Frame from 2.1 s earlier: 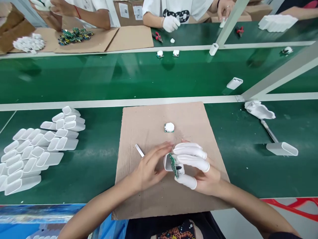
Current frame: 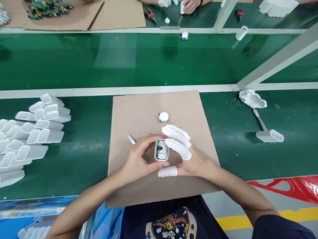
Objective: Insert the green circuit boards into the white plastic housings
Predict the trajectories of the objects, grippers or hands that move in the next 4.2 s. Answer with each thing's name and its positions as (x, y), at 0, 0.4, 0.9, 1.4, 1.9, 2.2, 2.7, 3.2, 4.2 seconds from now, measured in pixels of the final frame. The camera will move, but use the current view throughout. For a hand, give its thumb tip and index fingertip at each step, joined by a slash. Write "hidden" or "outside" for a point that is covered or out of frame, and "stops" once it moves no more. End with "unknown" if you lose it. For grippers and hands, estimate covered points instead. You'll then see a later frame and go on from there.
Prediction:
white plastic housing: (161, 150) (154, 154) (132, 146) (143, 147) (144, 146) (137, 151) (141, 153) (139, 151) (139, 148)
green circuit board with white pad: (161, 151) (163, 151) (153, 149) (160, 150) (160, 149) (157, 151) (161, 154) (159, 152) (159, 150)
left hand: (169, 161)/(166, 138) (170, 167)/(172, 142) (153, 151)/(163, 136) (157, 154)/(167, 141) (157, 153)/(167, 140) (156, 154)/(165, 140) (156, 153)/(165, 143) (156, 152)/(165, 140) (156, 151)/(165, 139)
right hand: (158, 171)/(161, 143) (163, 157)/(160, 149) (176, 154)/(171, 152) (169, 153)/(164, 155) (169, 153)/(163, 154) (170, 150)/(169, 154) (171, 151)/(166, 154) (166, 152)/(159, 156) (173, 147)/(169, 147)

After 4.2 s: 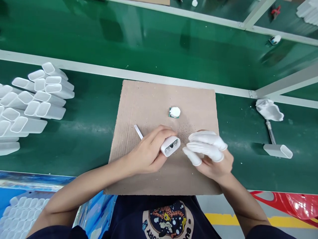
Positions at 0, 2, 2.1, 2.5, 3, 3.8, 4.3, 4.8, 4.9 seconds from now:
white plastic housing: (170, 146) (201, 69) (204, 71) (280, 69) stops
white plastic housing: hidden (32, 119) (37, 119) (127, 124) (167, 130) (177, 146) (179, 148) (177, 146) (177, 145)
green circuit board with white pad: (174, 112) (174, 112) (174, 112) (176, 113) (188, 120) (188, 158) (183, 155) (182, 150) (182, 148)
left hand: (166, 148)/(181, 136) (23, 128)/(34, 115) (23, 128)/(35, 116) (119, 126)/(124, 126) (163, 136)/(170, 124) (170, 149)/(185, 135) stops
right hand: (186, 147)/(186, 146) (191, 70)/(196, 64) (193, 73)/(196, 64) (187, 120)/(173, 124) (192, 123)/(185, 125) (189, 165)/(206, 153) (184, 164)/(194, 147) (182, 157)/(196, 142) (181, 155)/(194, 141)

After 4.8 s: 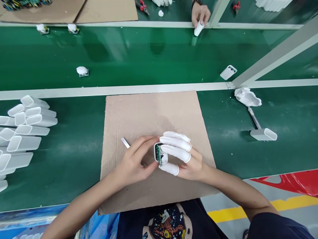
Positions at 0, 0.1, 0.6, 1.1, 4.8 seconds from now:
white plastic housing: (158, 153) (158, 152) (159, 155) (152, 150) (232, 68)
green circuit board with white pad: (161, 156) (161, 155) (160, 152) (154, 149) hidden
left hand: (154, 155)/(162, 139) (155, 155)/(162, 140) (160, 161)/(167, 144) (151, 157)/(161, 137) unknown
right hand: (162, 163)/(163, 148) (161, 161)/(163, 147) (158, 160)/(156, 144) (161, 159)/(160, 151) (188, 148)/(179, 121)

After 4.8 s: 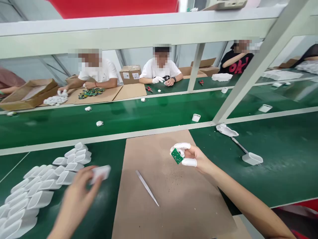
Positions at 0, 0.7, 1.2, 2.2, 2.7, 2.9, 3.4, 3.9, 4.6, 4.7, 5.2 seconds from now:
white plastic housing: hidden (167, 176) (160, 181) (162, 179) (162, 179) (163, 178) (163, 177) (161, 173) (150, 172) (149, 171) (156, 177)
green circuit board with white pad: (177, 156) (167, 157) (163, 174) (163, 175) (164, 174) (164, 173) (162, 171) (156, 170) (142, 165) (142, 165) (152, 173)
green circuit board with white pad: (99, 123) (99, 123) (99, 123) (99, 123) (99, 123) (99, 123) (99, 123) (99, 123) (158, 125) (160, 137) (171, 179)
right hand: (180, 162)/(174, 149) (172, 161)/(171, 153) (170, 190)/(167, 172) (167, 189)/(165, 171) (166, 187)/(165, 169) (166, 186)/(164, 169) (165, 183)/(162, 168) (164, 164)/(161, 146) (158, 127)/(157, 126) (161, 138)/(159, 139) (166, 173)/(160, 162)

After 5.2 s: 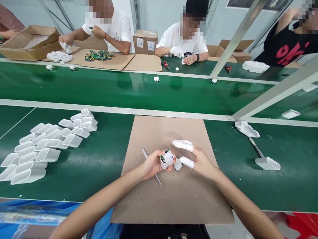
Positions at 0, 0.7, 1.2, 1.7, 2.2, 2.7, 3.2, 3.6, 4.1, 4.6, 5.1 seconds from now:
white plastic housing: (166, 160) (171, 160) (169, 162) (169, 162) (171, 166) (172, 167) (173, 167) (172, 170) (174, 169) (173, 166) (173, 166)
green circuit board with white pad: (167, 156) (171, 160) (169, 162) (170, 162) stops
left hand: (166, 152)/(173, 158) (173, 158)/(179, 159) (169, 159)/(175, 162) (168, 161)/(175, 162) (169, 160)/(176, 163) (170, 159)/(176, 162) (169, 159)/(175, 164) (168, 160)/(175, 165) (168, 160)/(175, 165) (168, 159)/(173, 164) (169, 157)/(173, 164)
right hand: (178, 158)/(173, 146) (181, 165)/(178, 153) (182, 166)/(178, 156) (182, 168)/(178, 160) (177, 168)/(173, 167) (176, 167)/(173, 168) (176, 169)/(171, 171) (177, 170)/(176, 170) (176, 169)/(172, 169) (176, 168)/(170, 171) (176, 170)/(169, 172)

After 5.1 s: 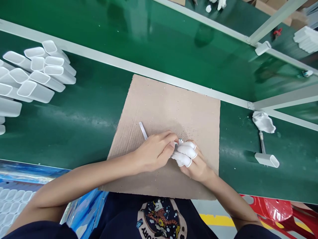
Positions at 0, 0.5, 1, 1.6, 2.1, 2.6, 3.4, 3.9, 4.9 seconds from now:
white plastic housing: (174, 149) (174, 152) (174, 151) (161, 201) hidden hidden hidden hidden hidden
green circuit board with white pad: (176, 149) (176, 149) (174, 155) (171, 161) hidden hidden hidden hidden hidden
white plastic housing: hidden hidden hidden outside outside outside (170, 150) (178, 153) (184, 149)
green circuit board with white pad: (180, 141) (180, 141) (180, 141) (180, 141) (180, 141) (180, 141) (182, 144) (180, 144) (188, 138)
left hand: (175, 141)/(177, 148) (173, 143)/(178, 151) (173, 146)/(177, 152) (173, 146)/(181, 142) outside outside (174, 143)/(175, 131) (177, 147)/(174, 138) (175, 147)/(180, 137)

